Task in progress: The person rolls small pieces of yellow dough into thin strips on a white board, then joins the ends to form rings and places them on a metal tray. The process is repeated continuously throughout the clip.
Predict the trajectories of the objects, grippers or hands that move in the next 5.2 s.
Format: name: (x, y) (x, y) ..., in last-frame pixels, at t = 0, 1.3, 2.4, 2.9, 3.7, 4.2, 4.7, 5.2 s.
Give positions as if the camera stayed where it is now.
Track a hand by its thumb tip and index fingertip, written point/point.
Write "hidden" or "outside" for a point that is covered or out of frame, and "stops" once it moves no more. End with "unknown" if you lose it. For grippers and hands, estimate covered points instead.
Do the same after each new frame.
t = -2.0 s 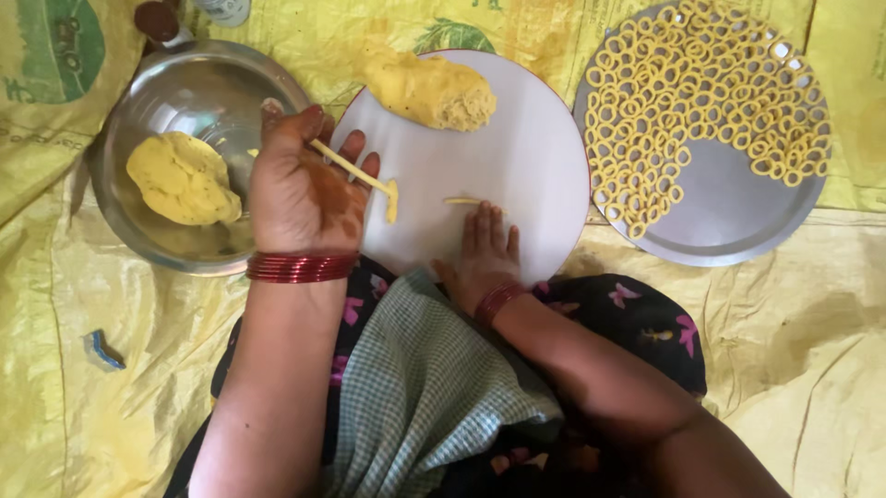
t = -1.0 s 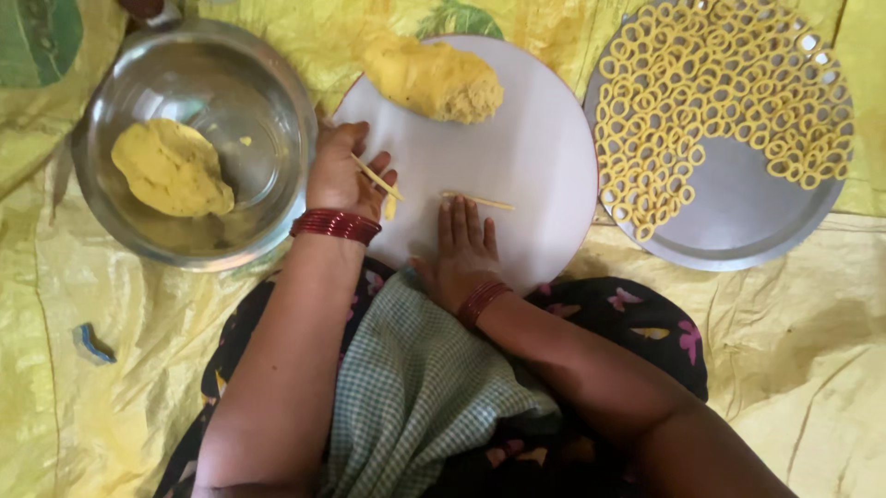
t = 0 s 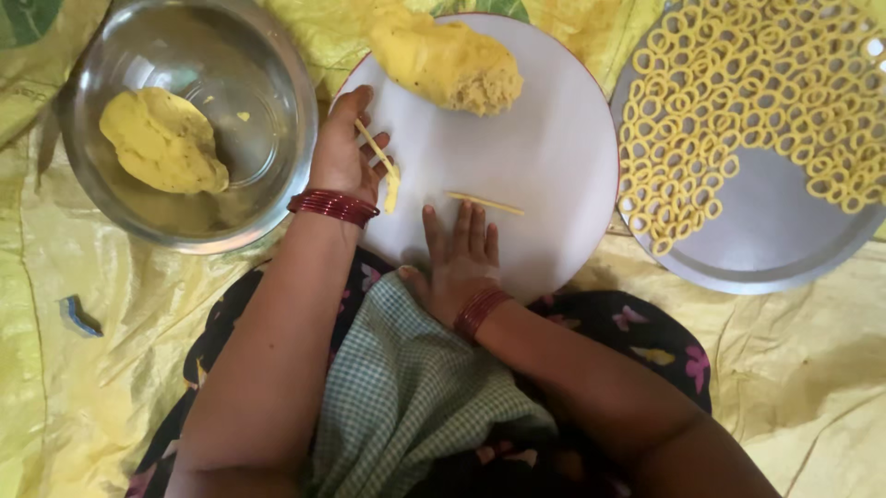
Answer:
thin yellow dough strip: (377, 148) (383, 114) stops
thin yellow dough strip: (486, 203) (471, 200) (488, 170) (499, 149) (495, 168) (493, 180) (497, 149) (490, 133)
left hand: (361, 91)/(366, 92) (355, 75)/(345, 67) (359, 75)/(357, 70) (366, 83)/(351, 65) (365, 90)/(335, 67) (377, 100)/(346, 80) (397, 120)/(379, 101) (419, 151)/(414, 133)
right hand: (405, 267)/(435, 203) (402, 286)/(415, 217) (409, 238)/(432, 173) (425, 188)/(458, 126) (438, 193)/(473, 130) (418, 262)/(448, 192) (457, 173)/(501, 119) (523, 132)/(568, 93)

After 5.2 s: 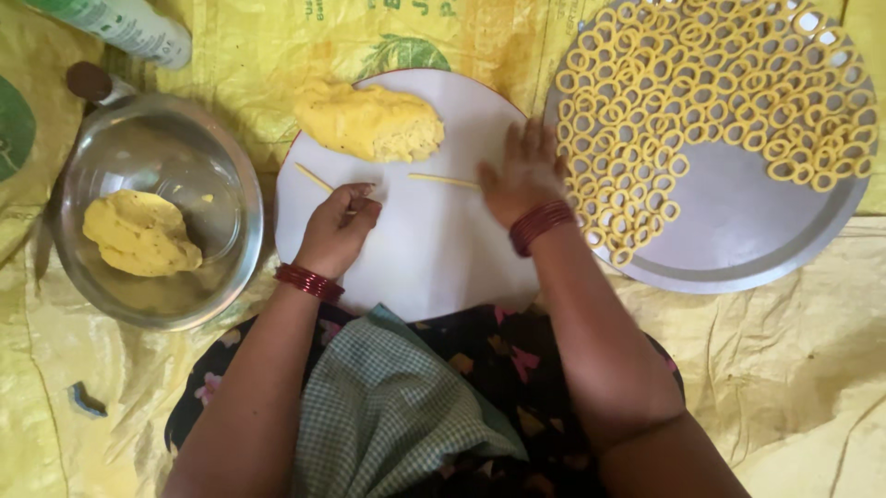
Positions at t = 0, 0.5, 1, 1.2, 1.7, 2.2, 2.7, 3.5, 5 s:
thin yellow dough strip: (446, 180) (449, 216) (448, 204) (448, 208) (472, 222) (514, 189) (473, 217) (419, 186) (403, 203)
left hand: (376, 212)/(372, 194) (380, 207)/(374, 189) (382, 211)/(377, 192) (386, 214)/(382, 196) (405, 248)/(406, 224) (407, 241)/(404, 220) (416, 215)/(425, 210) (406, 223)/(420, 229) (389, 207)/(406, 197)
right hand: (477, 174)/(516, 126) (402, 329)/(408, 257) (421, 270)/(437, 199) (419, 279)/(428, 212) (468, 211)/(483, 203) (518, 173)/(521, 163) (455, 224)/(460, 213) (450, 162)/(451, 154) (460, 164)/(459, 164)

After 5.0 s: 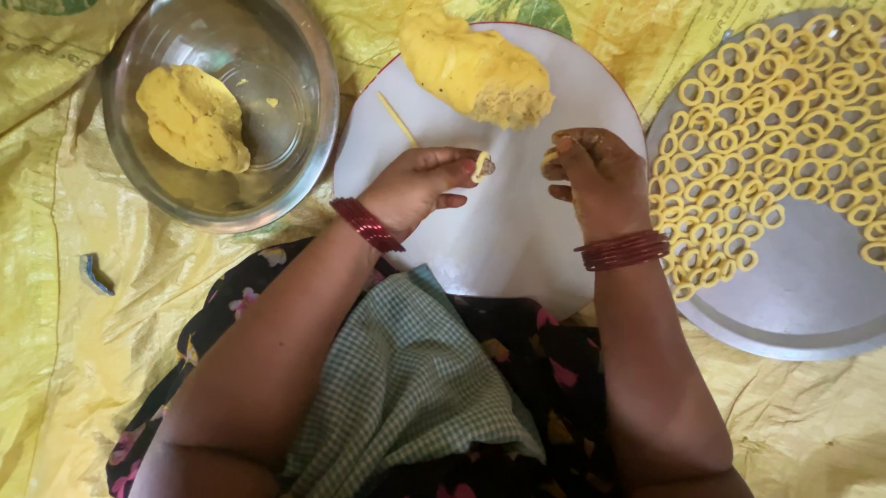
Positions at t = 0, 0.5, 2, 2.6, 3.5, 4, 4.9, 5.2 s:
thin yellow dough strip: (482, 166) (469, 158) (475, 175) (476, 224) (486, 242) (534, 250) (546, 262) (588, 236)
tiny yellow dough scrap: (550, 156) (563, 169) (527, 159) (544, 134) stops
left hand: (469, 166)/(484, 161) (472, 176)/(489, 160) (455, 158)/(492, 162) (432, 180)/(505, 196) (482, 210)/(527, 216) (534, 268)/(526, 252) (563, 261)/(543, 238) (507, 189)/(490, 193)
right hand: (560, 142)/(555, 143) (544, 171)/(545, 158) (533, 169)/(537, 159) (556, 207)/(557, 197) (568, 201)/(562, 193) (589, 232)/(554, 223) (610, 224)/(543, 226) (602, 245)/(592, 197)

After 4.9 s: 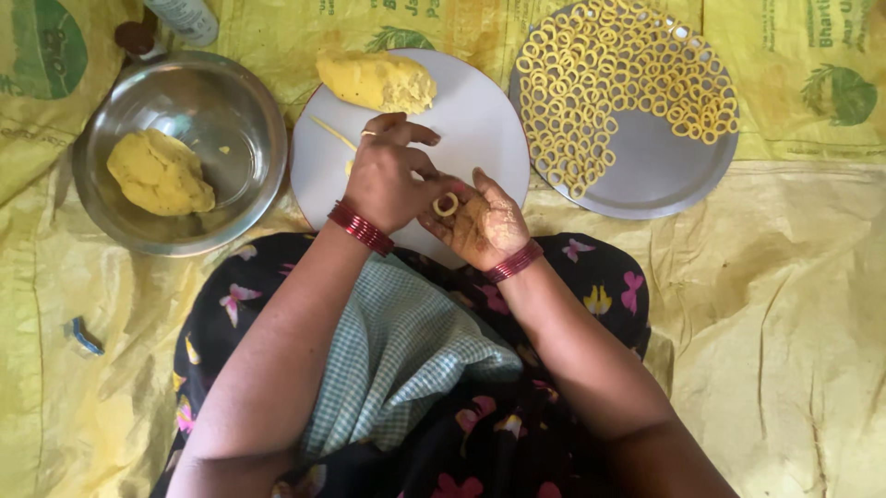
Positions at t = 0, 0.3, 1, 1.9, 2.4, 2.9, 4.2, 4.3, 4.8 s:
thin yellow dough strip: (336, 134) (336, 134) (336, 134) (336, 134) (319, 132) (335, 153) (394, 176) stops
thin yellow dough strip: (446, 203) (472, 188) (645, 162) hidden hidden hidden hidden hidden hidden
left hand: (452, 184)/(434, 172) (400, 137)/(391, 146) (338, 128)/(332, 130) (321, 126)/(318, 129) (301, 129)/(301, 129) (315, 132)/(315, 137) (380, 175)/(385, 178) stops
right hand: (478, 165)/(436, 175) (481, 187)/(467, 164) (667, 129)/(640, 144) (499, 124)/(496, 121) (350, 149)/(355, 144) (358, 155)/(368, 156) (409, 194)/(412, 183) (406, 194)/(410, 186) (414, 189)/(411, 177)

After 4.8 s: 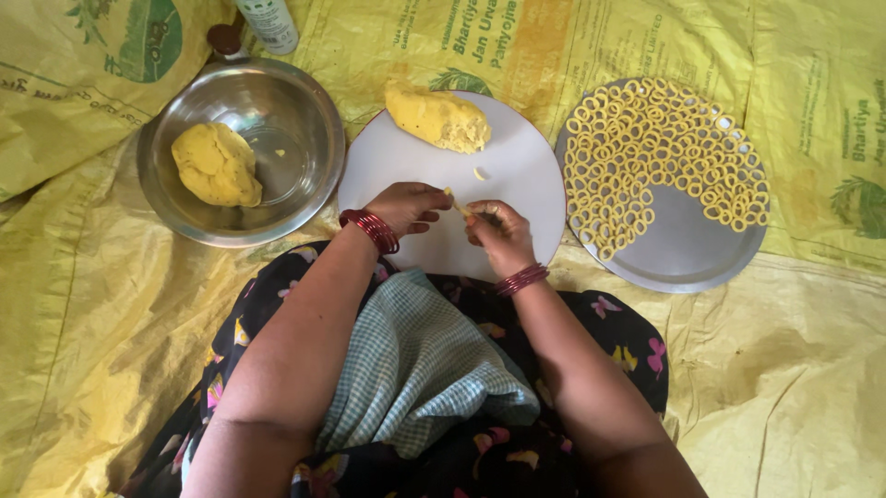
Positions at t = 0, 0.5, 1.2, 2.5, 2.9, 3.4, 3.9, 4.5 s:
thin yellow dough strip: (457, 203) (474, 229) (491, 195) (472, 221) (477, 222) (483, 199) (479, 234) (482, 206)
left hand: (446, 199)/(448, 201) (420, 204)/(419, 194) (420, 189)/(414, 184) (418, 183)/(412, 178) (419, 187)/(413, 182) stops
right hand: (472, 220)/(470, 209) (516, 222)/(519, 213) (462, 228)/(499, 194) (479, 190)/(482, 181) (488, 231)/(484, 224) (461, 204)/(499, 167) (441, 280)/(474, 242) (457, 235)/(488, 193)

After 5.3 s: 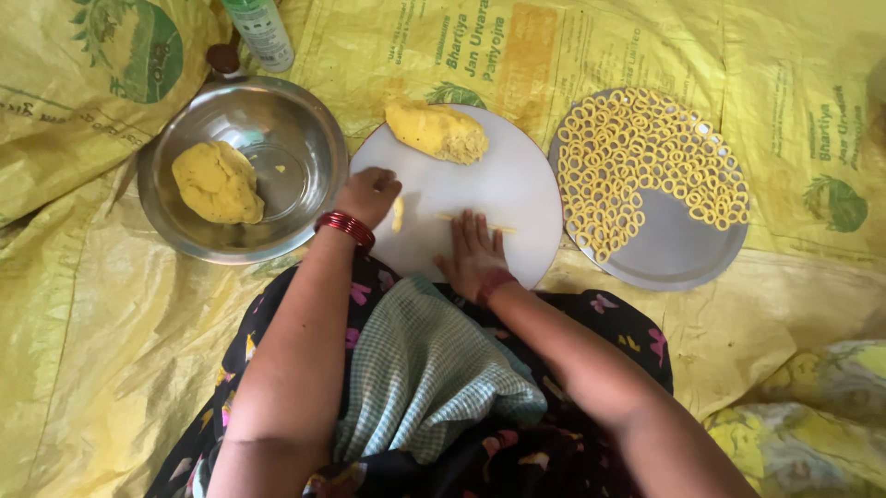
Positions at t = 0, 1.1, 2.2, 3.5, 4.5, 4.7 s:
right hand: (441, 253)/(462, 213) (494, 251)/(528, 215) (442, 281)/(469, 240) outside (471, 234)/(503, 200) (463, 261)/(496, 224)

